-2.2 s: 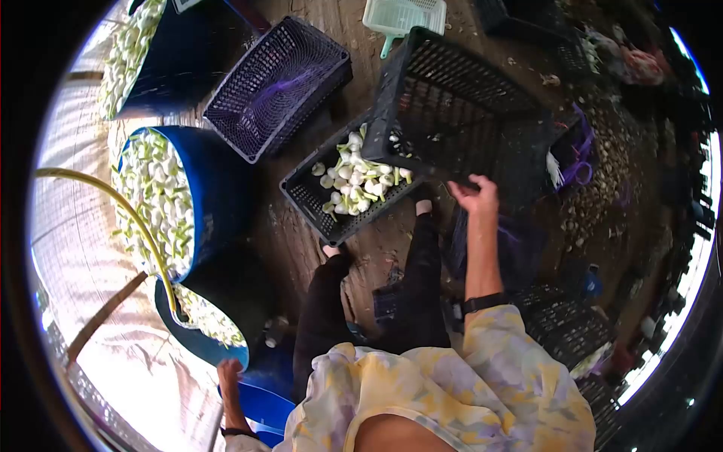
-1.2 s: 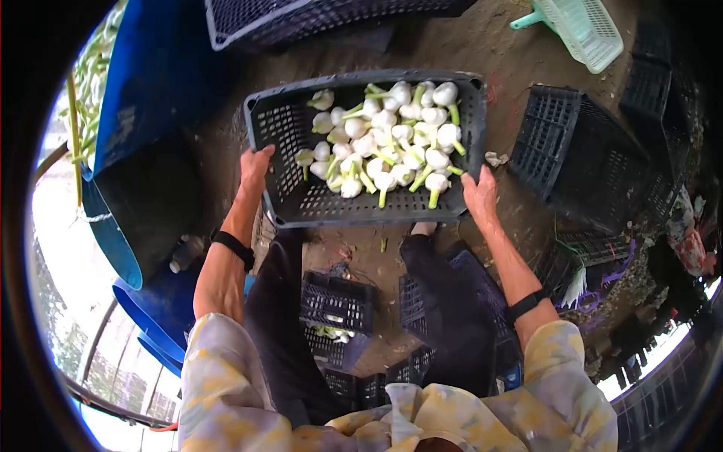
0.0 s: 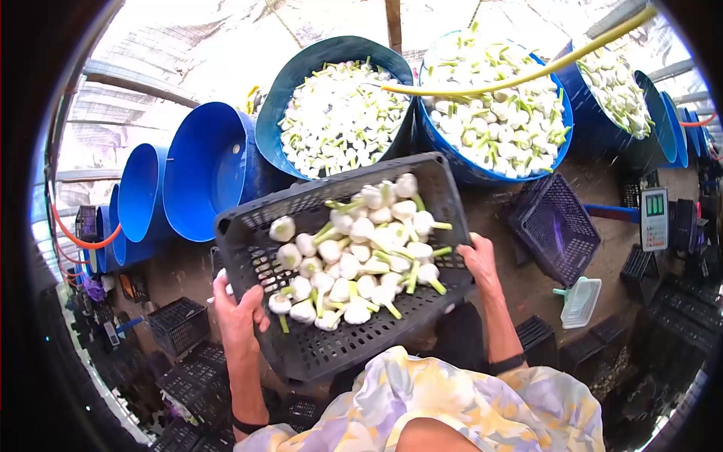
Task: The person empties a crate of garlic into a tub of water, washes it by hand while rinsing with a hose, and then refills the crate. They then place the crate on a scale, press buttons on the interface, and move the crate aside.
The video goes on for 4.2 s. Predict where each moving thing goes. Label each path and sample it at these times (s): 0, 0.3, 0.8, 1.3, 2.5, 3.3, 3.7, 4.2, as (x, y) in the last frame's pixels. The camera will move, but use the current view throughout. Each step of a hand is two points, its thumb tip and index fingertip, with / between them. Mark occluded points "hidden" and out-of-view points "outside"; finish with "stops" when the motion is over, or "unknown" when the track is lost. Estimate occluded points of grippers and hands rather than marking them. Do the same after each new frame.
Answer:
black crate of garlic bulbs: (345, 266) (327, 249) (364, 251) (431, 270) (426, 233) (426, 268) (446, 291) (482, 292)
left hand: (257, 290)/(239, 274) (239, 304)/(226, 298) (291, 290)/(262, 280) (354, 325)/(329, 307) (394, 262)/(377, 255) (381, 296)/(368, 283) (433, 304)/(426, 292) (483, 331)/(472, 314)
right hand: (463, 249)/(460, 244) (426, 198)/(426, 194) (464, 190)/(461, 188) (531, 247)/(526, 243) (522, 195)/(519, 180) (516, 245)/(518, 248) (520, 292)/(521, 299) (566, 292)/(567, 283)

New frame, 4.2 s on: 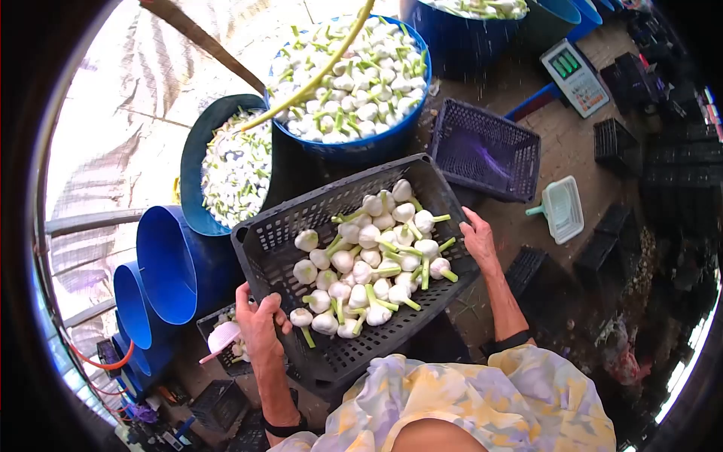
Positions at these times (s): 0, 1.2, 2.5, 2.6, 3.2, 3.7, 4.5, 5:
black crate of garlic bulbs: (356, 266) (160, 207) (236, 184) (237, 185) (249, 183) (262, 189) (267, 193) (255, 187)
left hand: (276, 297)/(261, 284) (114, 220)/(108, 221) (209, 222)/(204, 225) (210, 222)/(205, 223) (213, 223)/(210, 225) (208, 233)/(206, 236) (215, 237)/(214, 238) (207, 236)/(210, 235)
right hand: (465, 223)/(465, 212) (225, 158)/(224, 153) (227, 187)/(229, 175) (227, 194)/(226, 182) (242, 197)/(243, 192) (293, 175)/(295, 174) (293, 178)/(298, 176) (285, 171)/(291, 168)

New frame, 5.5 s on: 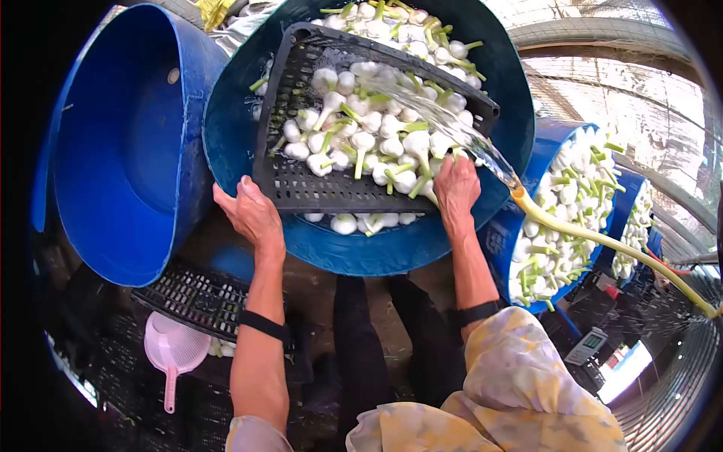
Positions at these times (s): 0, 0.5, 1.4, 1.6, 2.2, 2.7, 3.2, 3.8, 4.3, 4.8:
black crate of garlic bulbs: (373, 124) (385, 120) (376, 124) (380, 126) (374, 123) (378, 122) (371, 121) (373, 123) (376, 126) (355, 123)
left hand: (248, 179)/(244, 179) (278, 161)/(254, 166) (272, 168)/(246, 175) (277, 167)/(251, 174) (274, 171)/(249, 178) (270, 170)/(251, 179) (275, 168)/(253, 175) (268, 170)/(248, 180) (272, 169)/(257, 180) (262, 177)/(245, 184)
right hand: (442, 158)/(453, 150) (387, 148)/(390, 126) (402, 128)/(419, 114) (325, 115)/(354, 104) (341, 121)/(358, 117) (367, 118)/(383, 94) (370, 85)/(390, 83) (388, 133)/(408, 142) (311, 150)/(295, 130) (416, 98)/(434, 109)

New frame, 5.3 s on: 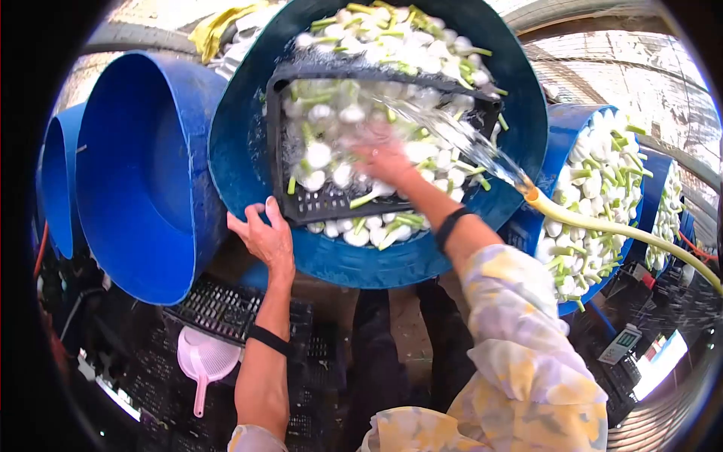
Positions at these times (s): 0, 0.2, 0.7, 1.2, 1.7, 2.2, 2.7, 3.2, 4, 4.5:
black crate of garlic bulbs: (382, 141) (363, 142) (368, 141) (383, 138) (401, 149) (427, 157) (505, 236) (537, 392) (609, 431) (526, 422)
left hand: (270, 200)/(261, 207) (266, 203)/(256, 210) (263, 203)/(255, 207) (265, 202)/(256, 208) (298, 130)/(278, 128) (302, 89)/(283, 111) unknown
right hand: (357, 161)/(348, 141) (416, 141)/(417, 127) (284, 146)/(299, 123) (390, 133)/(399, 124) (484, 142)/(491, 145) (503, 158)/(505, 155) (498, 165)/(495, 174) (551, 191)/(546, 178) (624, 341)/(621, 336) (589, 370)/(592, 367)

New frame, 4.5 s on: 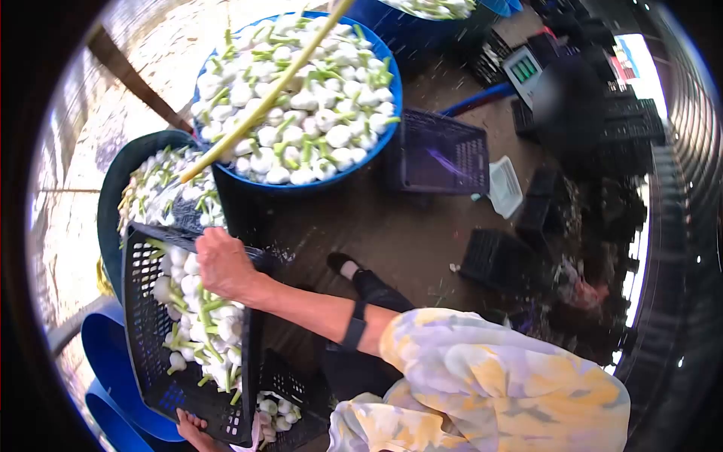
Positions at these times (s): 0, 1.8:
black crate of garlic bulbs: (194, 330) (435, 257)
left hand: (177, 408)/(185, 414) (437, 398)/(432, 397)
right hand: (205, 260)/(206, 256) (545, 262)/(545, 264)

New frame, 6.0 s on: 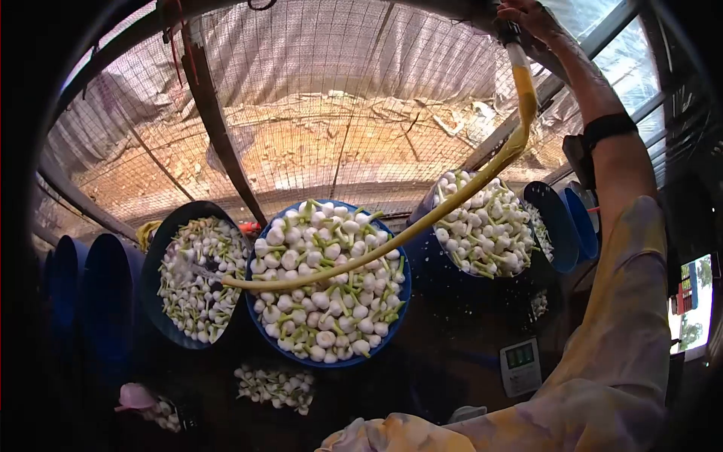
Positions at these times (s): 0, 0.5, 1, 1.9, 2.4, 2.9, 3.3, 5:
crate lined with purple mesh: hidden (415, 388) (415, 388) (415, 388) (415, 388) (426, 378) (401, 411) hidden

